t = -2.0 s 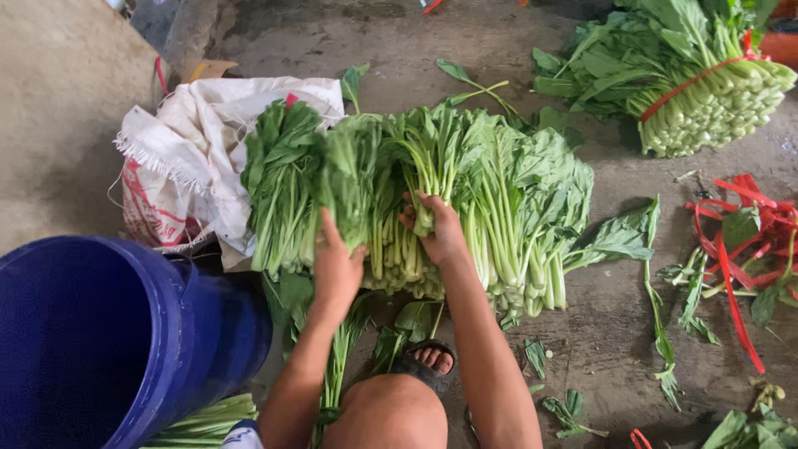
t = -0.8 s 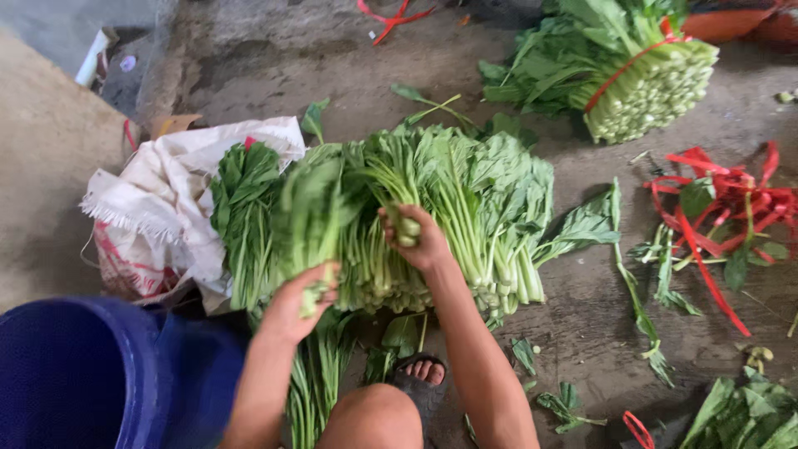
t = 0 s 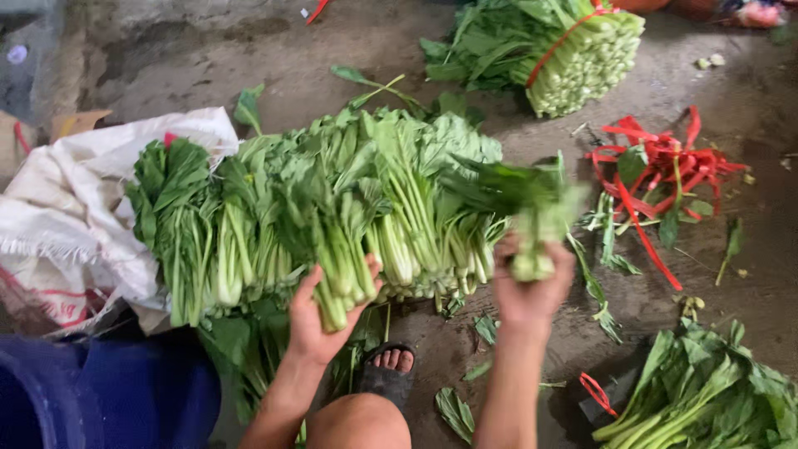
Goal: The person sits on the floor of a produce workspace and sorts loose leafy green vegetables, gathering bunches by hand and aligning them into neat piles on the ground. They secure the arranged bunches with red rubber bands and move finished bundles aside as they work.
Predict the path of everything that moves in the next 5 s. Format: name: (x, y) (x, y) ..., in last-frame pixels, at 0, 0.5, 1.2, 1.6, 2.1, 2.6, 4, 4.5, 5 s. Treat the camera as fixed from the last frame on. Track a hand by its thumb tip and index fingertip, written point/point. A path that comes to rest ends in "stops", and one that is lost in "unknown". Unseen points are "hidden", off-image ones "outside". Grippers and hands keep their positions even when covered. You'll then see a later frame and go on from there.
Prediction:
bunch of leafy greens: (332, 243) (360, 239) (378, 234) (488, 383) (494, 426) outside (494, 366) (496, 371) (490, 365)
left hand: (318, 266)/(354, 256) (379, 292)/(404, 283) (408, 300)/(418, 285) (455, 360)/(472, 358) (455, 394)/(461, 391) (467, 415)/(471, 411) (476, 425)/(482, 436) (473, 440)/(484, 439) (469, 436)/(475, 440)
right hand: (547, 243)/(534, 217) (431, 270)/(433, 252) (413, 314)/(420, 272) outside/(490, 411) outside outside outside/(486, 412) outside/(495, 414) outside/(480, 416)

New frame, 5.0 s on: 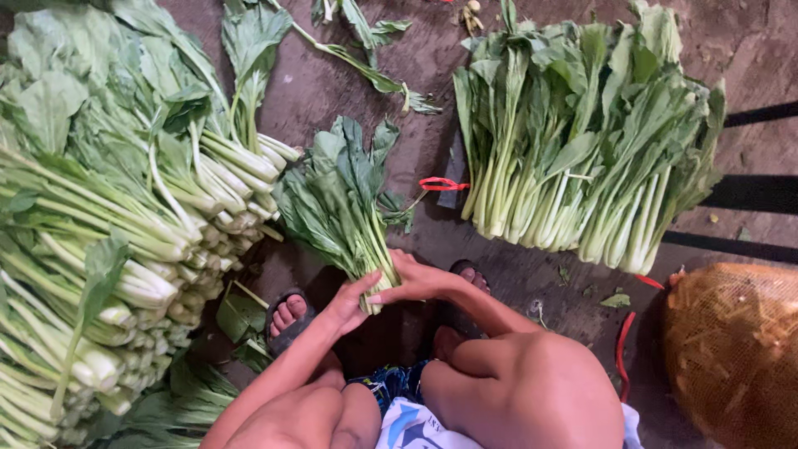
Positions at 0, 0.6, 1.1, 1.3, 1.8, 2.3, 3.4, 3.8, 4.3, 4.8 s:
bunch of leafy greens: (343, 210) (332, 232) (658, 179) (716, 196) (645, 197) (664, 202) (686, 204) (668, 197) (276, 135) (276, 135)
left hand: (374, 275)/(386, 268) (362, 316)/(364, 283) (610, 299)/(620, 257) (636, 237)/(630, 192) (583, 283)/(560, 266) (595, 269)/(568, 272) (592, 283)/(564, 280) (582, 276)/(557, 273) (623, 288)/(613, 276) (488, 392)/(515, 356)
right hand: (379, 300)/(368, 254) (397, 340)/(373, 288) (624, 349)/(637, 276) (626, 298)/(633, 255) (619, 295)/(659, 264) (617, 298)/(666, 276) (641, 313)/(634, 293) (622, 294)/(654, 293) (631, 237)/(649, 226) (591, 152)/(607, 118)

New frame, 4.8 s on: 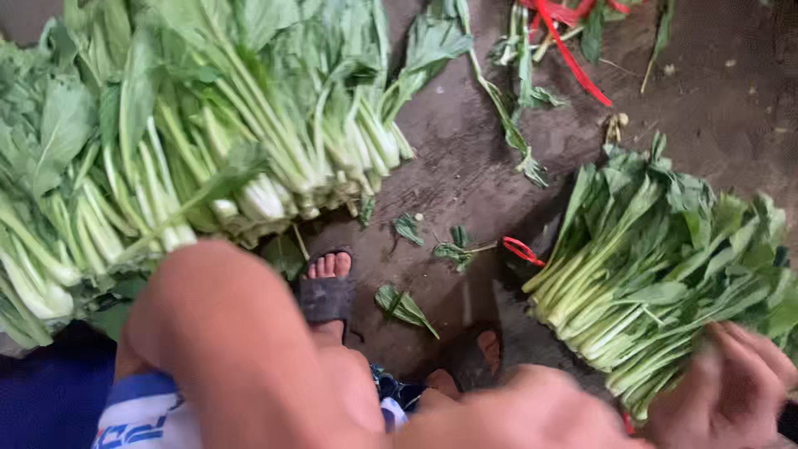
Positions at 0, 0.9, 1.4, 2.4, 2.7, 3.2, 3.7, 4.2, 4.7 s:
bunch of long-stemmed leafy greens: hidden (231, 71) (227, 76) (230, 14) outside (144, 115) (143, 125) (158, 142) (161, 135)
left hand: outside (136, 179)/(145, 161) (183, 180)/(187, 185) (131, 170)/(146, 139) (163, 187)/(205, 155) (246, 202)/(280, 168) (226, 219)/(243, 203) (224, 219)/(244, 175) (187, 216)/(227, 155)
right hand: (679, 327)/(712, 311) (303, 164)/(305, 102) (272, 159)/(296, 119) (300, 126)/(294, 66) (286, 165)/(262, 74) (286, 239)/(225, 154) (285, 142)/(284, 116) (278, 175)/(336, 110) (301, 155)/(333, 133)

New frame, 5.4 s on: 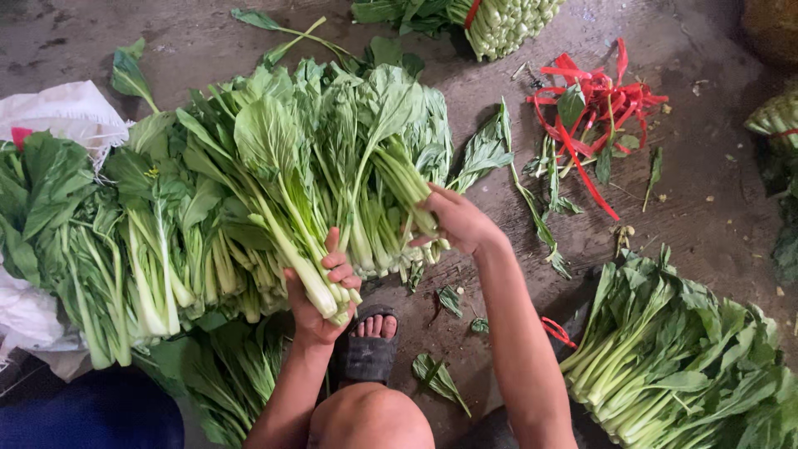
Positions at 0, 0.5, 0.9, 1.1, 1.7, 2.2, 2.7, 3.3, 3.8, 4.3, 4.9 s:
bunch of long-stemmed leafy greens: (277, 212) (281, 208) (277, 209) (273, 208) (265, 203) (305, 187) (295, 186) (283, 206) (274, 204) (277, 217) (262, 183)
left hand: (282, 273)/(336, 233) (289, 266)/(335, 233) (280, 273)/(324, 242) (277, 274)/(319, 247) (289, 279)/(322, 258) (345, 243)/(366, 228) (330, 266)/(366, 237) (303, 263)/(335, 237) (294, 268)/(313, 257) (284, 290)/(311, 279) (288, 275)/(329, 284)
right hand: (418, 197)/(419, 182) (356, 231)/(397, 196) (339, 240)/(386, 199) (333, 246)/(381, 192) (436, 188)/(430, 162) (458, 188)/(459, 131) (357, 264)/(371, 208) (368, 229)/(376, 216) (344, 242)/(357, 235) (388, 246)/(382, 224) (617, 214)/(612, 195)

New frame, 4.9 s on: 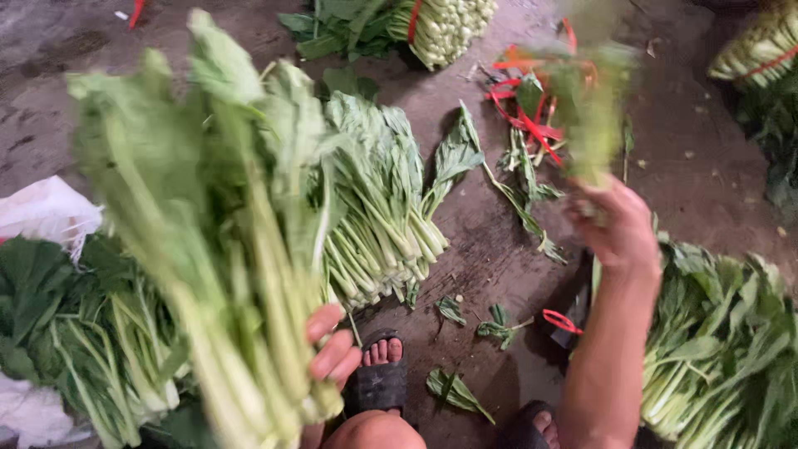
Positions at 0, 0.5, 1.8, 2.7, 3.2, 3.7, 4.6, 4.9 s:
bunch of long-stemmed leafy greens: (218, 237) (346, 229) (426, 356) (449, 284) (508, 305) outside (705, 379) (743, 392)
left hand: (262, 322)/(305, 323) (380, 308)/(400, 290) (420, 356)/(417, 339) (448, 347)/(445, 336) (476, 341)/(474, 337) (717, 448)/(720, 420) (617, 367)/(607, 341) (620, 405)/(605, 349)
right hand: (590, 189)/(582, 171) (416, 278)/(418, 254) (448, 364)/(447, 329) (450, 361)/(446, 335) (486, 362)/(478, 340) outside (685, 424)/(711, 414) outside

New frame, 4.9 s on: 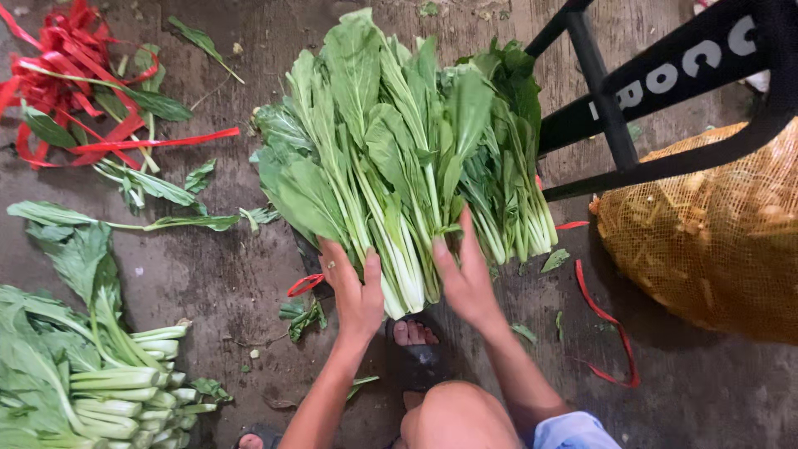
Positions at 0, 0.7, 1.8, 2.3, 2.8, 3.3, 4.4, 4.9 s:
bunch of long-stemmed leafy greens: (380, 168) (84, 268) stops
small bunch of leafy greens: hidden hidden (20, 346) (20, 346) outside outside outside outside
left hand: (371, 255)/(324, 227) (375, 250)/(336, 221) (269, 300)/(281, 290) (249, 325)/(270, 319) (236, 329)/(256, 320) (187, 364)/(213, 343) outside outside
right hand: (438, 243)/(466, 202) (462, 299)/(466, 297) (344, 354)/(340, 343) (65, 419)/(105, 349) (24, 333)/(32, 308) outside (116, 337)/(156, 306) (114, 363)/(128, 301)

